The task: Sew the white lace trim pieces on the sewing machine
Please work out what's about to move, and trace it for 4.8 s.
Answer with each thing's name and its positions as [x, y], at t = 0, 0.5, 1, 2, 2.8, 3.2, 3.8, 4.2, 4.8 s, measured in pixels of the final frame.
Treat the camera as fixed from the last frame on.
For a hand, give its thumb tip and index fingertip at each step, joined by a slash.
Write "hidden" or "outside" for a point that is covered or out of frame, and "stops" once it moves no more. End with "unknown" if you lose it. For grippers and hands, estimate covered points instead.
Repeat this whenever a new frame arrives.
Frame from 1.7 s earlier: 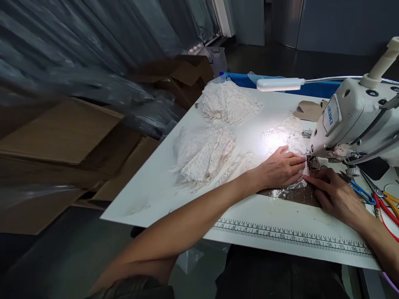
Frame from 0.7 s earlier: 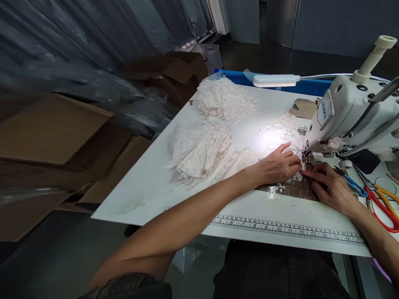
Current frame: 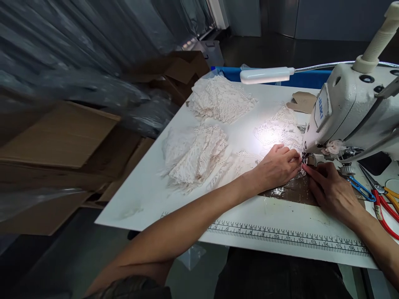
left hand: [301, 165]/[299, 162] [299, 159]/[295, 160] [302, 168]/[302, 170] [303, 167]/[298, 170] [299, 173]/[299, 172] [299, 174]/[297, 173] [298, 173]/[297, 171] [298, 172]/[298, 166] [298, 172]/[299, 161]
right hand: [312, 179]/[303, 165] [323, 173]/[319, 166] [320, 171]/[318, 170] [315, 177]/[304, 167] [317, 176]/[306, 168] [315, 179]/[303, 170] [311, 179]/[301, 168] [309, 177]/[303, 165] [324, 166]/[322, 170]

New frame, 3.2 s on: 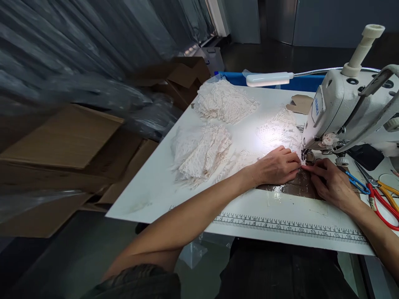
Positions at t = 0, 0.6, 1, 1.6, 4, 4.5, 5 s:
white lace piece: [286, 143] [283, 141] [283, 139] [283, 137] [289, 134] stops
white lace piece: [237, 161] [237, 161] [237, 161] [237, 161] [242, 165] [281, 199] [276, 183]
left hand: [297, 169]/[296, 169] [296, 168]/[296, 167] [296, 168]/[297, 163] [297, 168]/[297, 158] [261, 147]/[255, 151] [292, 186]/[284, 186] [288, 170]/[289, 159]
right hand: [313, 174]/[302, 166] [309, 174]/[300, 164] [307, 171]/[301, 162] [320, 161]/[318, 166] unknown

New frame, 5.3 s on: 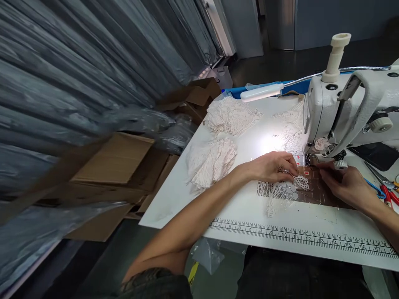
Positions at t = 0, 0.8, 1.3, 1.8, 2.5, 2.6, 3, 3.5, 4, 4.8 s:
white lace piece: [282, 189] [284, 193] [285, 178] [286, 169] [288, 170] [288, 170] [288, 167] [288, 168] stops
left hand: [293, 179]/[297, 178] [291, 182]/[289, 179] [300, 163]/[293, 153] [297, 180]/[294, 180] [294, 181]/[294, 183] [295, 181]/[295, 183] [295, 181]/[297, 182] [295, 182]/[296, 184] [301, 189]/[295, 181] [297, 181]/[298, 168]
right hand: [321, 171]/[318, 171] [298, 186]/[301, 195] [302, 184]/[307, 187] [309, 175]/[299, 166] [313, 189]/[303, 185] [312, 189]/[303, 186] [316, 180]/[301, 173] [315, 178]/[303, 167] [314, 187]/[300, 181] [315, 186]/[301, 181]

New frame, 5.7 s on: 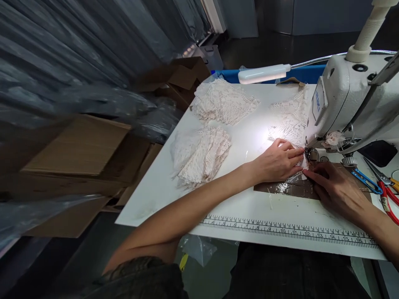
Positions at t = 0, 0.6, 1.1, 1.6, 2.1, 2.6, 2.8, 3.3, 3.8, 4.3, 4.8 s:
white lace piece: [292, 162] [292, 162] [291, 162] [292, 162] [292, 158] [289, 157] [290, 155] [291, 152] [289, 147] [288, 142] [290, 142]
right hand: [317, 180]/[303, 171] [316, 181]/[303, 172] [315, 179]/[302, 172] [315, 180]/[302, 173] [314, 178]/[301, 174] [312, 178]/[298, 175] [313, 178]/[299, 175] [316, 179]/[301, 174] [313, 179]/[301, 171] [313, 172]/[304, 162] [325, 168]/[319, 165]

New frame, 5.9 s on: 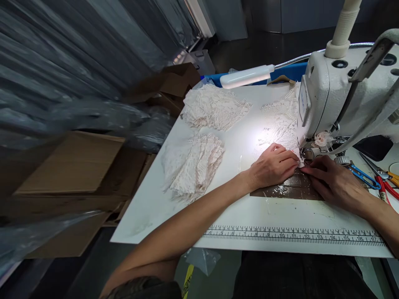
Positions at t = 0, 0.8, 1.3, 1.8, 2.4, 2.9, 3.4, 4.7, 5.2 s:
white lace piece: [282, 141] [282, 141] [283, 144] [283, 137] [281, 133] [281, 133] [281, 134] [281, 140] [282, 140]
blue thread snips: [364, 178] [364, 178] [359, 165] [327, 164] [309, 156] [301, 155] [300, 154] [359, 164] [359, 164]
left hand: [298, 163]/[297, 165] [300, 164]/[297, 166] [291, 165]/[294, 173] [296, 160]/[298, 156] [298, 159]/[296, 143] [294, 156]/[295, 144] [294, 155]/[294, 143] [299, 164]/[298, 168] [297, 166]/[296, 169]
right hand: [310, 176]/[298, 169] [316, 169]/[305, 164] [343, 167]/[342, 162] [325, 169]/[327, 174] [313, 159]/[315, 161] [301, 155]/[309, 158] [299, 153]/[307, 158] [316, 168]/[307, 164] [312, 174]/[300, 166]

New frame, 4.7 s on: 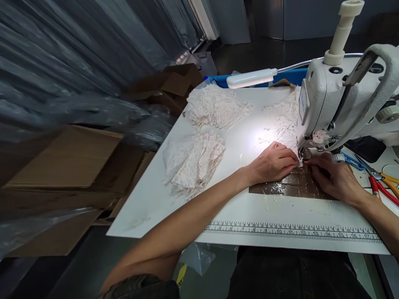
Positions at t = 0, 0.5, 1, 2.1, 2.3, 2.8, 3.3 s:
white lace piece: [281, 140] [281, 140] [282, 139] [280, 137] [281, 137] [282, 148] [278, 152]
left hand: [297, 163]/[296, 166] [295, 164]/[294, 168] [292, 168]/[294, 168] [291, 168]/[296, 158] [292, 168]/[296, 156] [286, 141]/[278, 129] [256, 122]/[255, 123]

